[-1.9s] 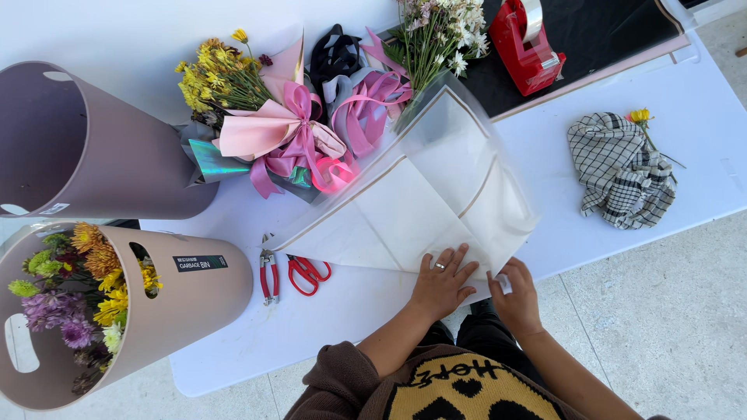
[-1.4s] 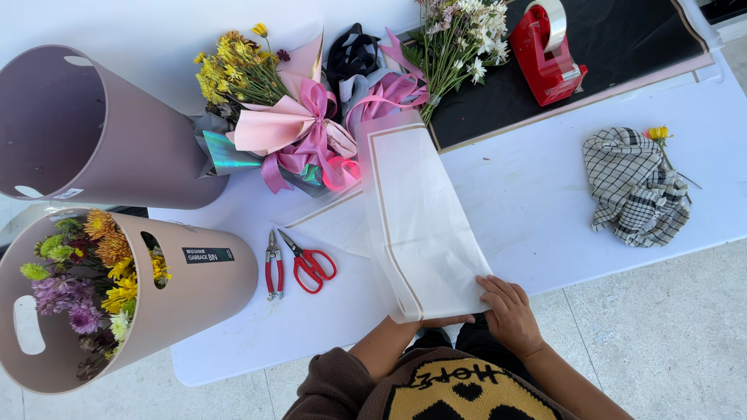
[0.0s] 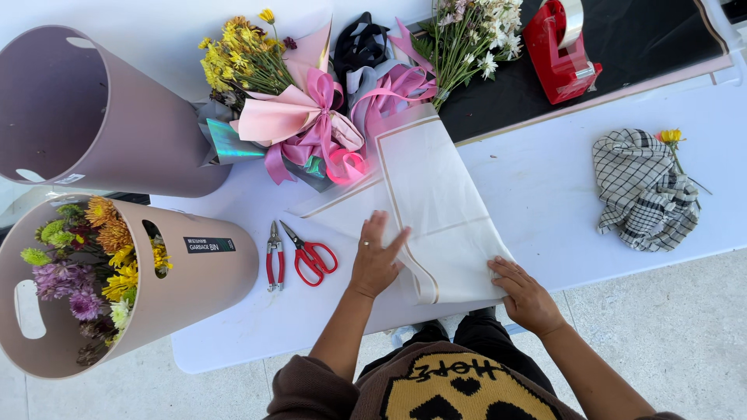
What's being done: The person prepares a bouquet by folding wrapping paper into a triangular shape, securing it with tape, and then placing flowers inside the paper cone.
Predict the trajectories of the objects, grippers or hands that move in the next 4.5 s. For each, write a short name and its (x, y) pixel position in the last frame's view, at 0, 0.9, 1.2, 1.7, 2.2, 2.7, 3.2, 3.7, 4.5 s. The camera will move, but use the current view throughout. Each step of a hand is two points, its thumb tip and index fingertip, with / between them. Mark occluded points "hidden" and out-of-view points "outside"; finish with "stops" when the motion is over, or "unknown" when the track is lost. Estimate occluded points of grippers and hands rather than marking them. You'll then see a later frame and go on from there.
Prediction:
white translucent wrapping paper with gold border: (430, 217) (427, 208) (427, 205) (423, 208) (419, 204) (415, 200) (423, 194) (438, 188) (453, 179)
left hand: (400, 249)/(410, 228) (400, 251)/(419, 250) (412, 237)/(411, 245) (411, 224)/(405, 239) (408, 222)/(406, 228) (404, 220)/(393, 206) (490, 248)/(499, 224) (511, 225)/(523, 197) (528, 198)/(533, 172)
right hand: (506, 287)/(493, 283) (488, 299)/(491, 275) (499, 295)/(499, 282) (513, 291)/(518, 287) (515, 288)/(520, 290) (515, 285)/(511, 275) (550, 253)/(540, 243) (572, 240)/(564, 223) (561, 82)/(591, 51)

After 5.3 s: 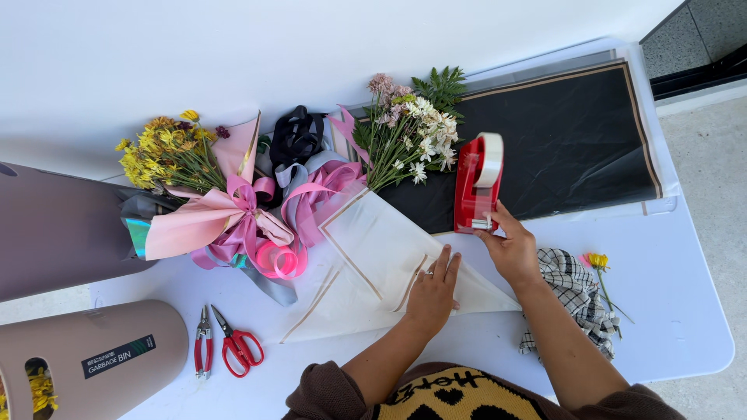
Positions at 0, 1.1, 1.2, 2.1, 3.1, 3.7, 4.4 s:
white translucent wrapping paper with gold border: (381, 278) (383, 278) (384, 280) (384, 278) (372, 290) (366, 287) (365, 290)
left hand: (456, 302)/(457, 259) (457, 302)/(481, 236) (458, 301)/(481, 240) (459, 298)/(471, 245) (433, 333)/(428, 315) (431, 317)/(432, 316) (431, 335)/(432, 333)
right hand: (478, 233)/(486, 213) (493, 229)/(488, 239) (491, 244)/(490, 251) (486, 244)/(492, 251) (446, 314)/(448, 322) (441, 334)/(441, 328) (440, 365)/(437, 360)

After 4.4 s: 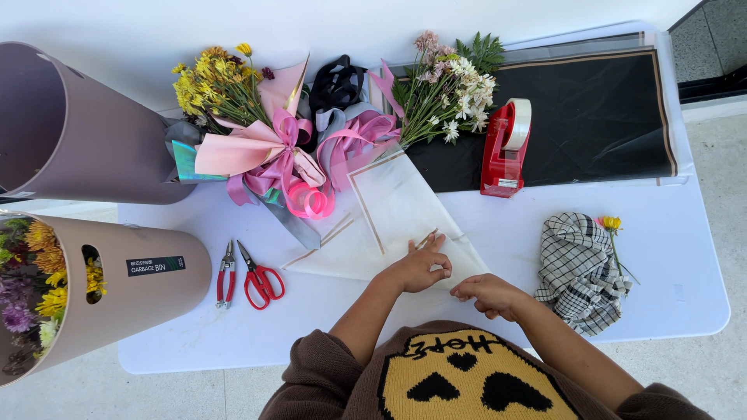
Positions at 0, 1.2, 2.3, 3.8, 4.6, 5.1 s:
left hand: (451, 273)/(450, 273) (454, 263)/(451, 267) (447, 258)/(454, 244) (463, 274)/(461, 267) (478, 289)/(477, 283) (480, 283)/(473, 282)
right hand: (458, 297)/(454, 296) (466, 277)/(467, 281) (459, 247)/(468, 255) (464, 250)/(480, 258) (465, 246)/(476, 264) (484, 276)/(483, 281)

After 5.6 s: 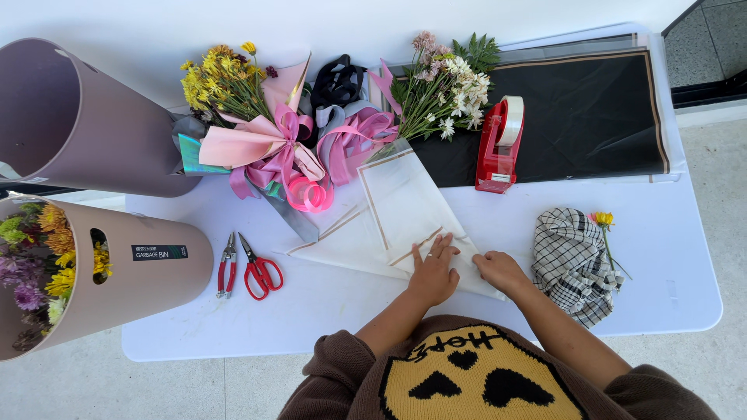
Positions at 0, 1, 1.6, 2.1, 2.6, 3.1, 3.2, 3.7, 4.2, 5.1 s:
white translucent wrapping paper with gold border: (397, 225) (398, 226) (400, 228) (400, 228) (380, 231) (317, 262) (311, 266) (327, 298) (361, 231) (327, 174)
left hand: (454, 270)/(457, 254) (459, 272)/(462, 243) (459, 273)/(461, 243) (460, 275)/(458, 241) (402, 300)/(402, 296) (303, 288)/(333, 285) (299, 298)/(302, 292) (249, 278)/(267, 269) (290, 256)/(288, 232) (339, 219)/(324, 203)
right hand: (476, 262)/(479, 273) (482, 267)/(499, 274) (489, 297)/(485, 269) (489, 282)/(490, 263) (455, 289)/(456, 276) (402, 341)/(400, 308) (406, 357)/(403, 330) (326, 342)/(345, 305) (366, 300)/(391, 275) (425, 247)/(380, 270)

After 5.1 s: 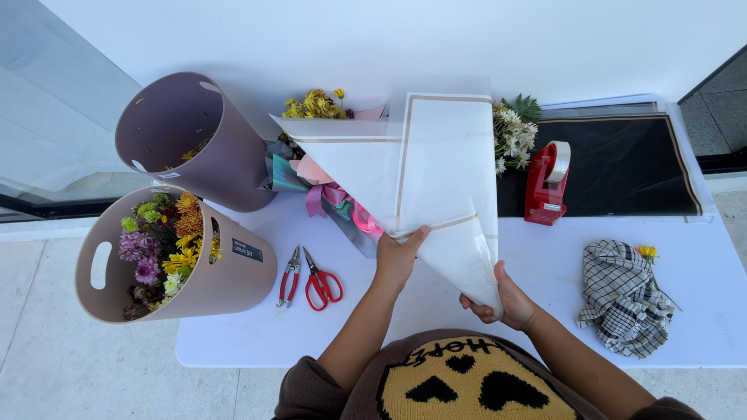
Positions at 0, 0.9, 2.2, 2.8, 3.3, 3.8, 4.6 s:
white translucent wrapping paper with gold border: (426, 187) (402, 183) (443, 265) (450, 239) (450, 239) (450, 239) (451, 249)
left hand: (429, 227)/(410, 217) (396, 213)/(391, 216) (499, 287)/(505, 270) (535, 213)/(536, 196) (534, 215)/(534, 202) (534, 215)/(532, 204) (501, 274)/(496, 250)
right hand: (500, 259)/(453, 281) (480, 299)/(465, 281) (531, 271)/(527, 263) (564, 197)/(561, 200) (557, 188)/(555, 200) (544, 240)/(545, 254) (548, 271)/(552, 277)

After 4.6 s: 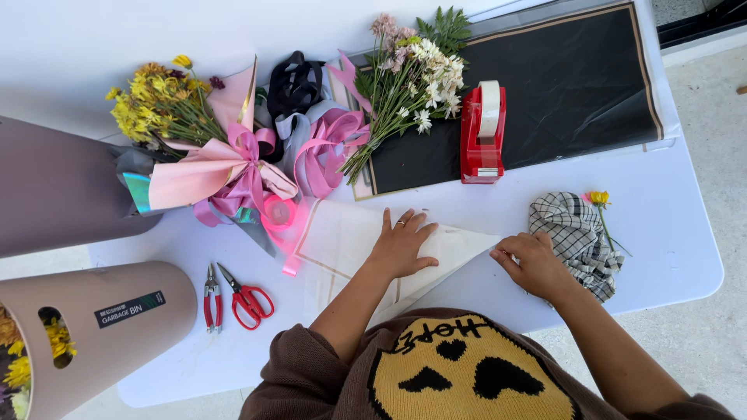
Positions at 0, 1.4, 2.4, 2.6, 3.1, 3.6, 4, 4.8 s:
white translucent wrapping paper with gold border: (376, 254) (361, 282) (362, 286) (363, 287) (364, 289) (358, 293) (343, 312) (341, 298)
left hand: (440, 262)/(435, 228) (436, 285)/(430, 288) (429, 286)/(439, 286) (428, 286)/(438, 289) (426, 287)/(438, 288) (434, 304)/(434, 297) (439, 367)/(429, 388) (379, 312)/(384, 306)
right hand: (491, 252)/(496, 258) (451, 277)/(468, 281) (458, 273)/(466, 277) (474, 269)/(495, 258) (471, 277)/(473, 243) (460, 294)/(469, 264) (470, 324)/(459, 322) (466, 304)/(454, 283)

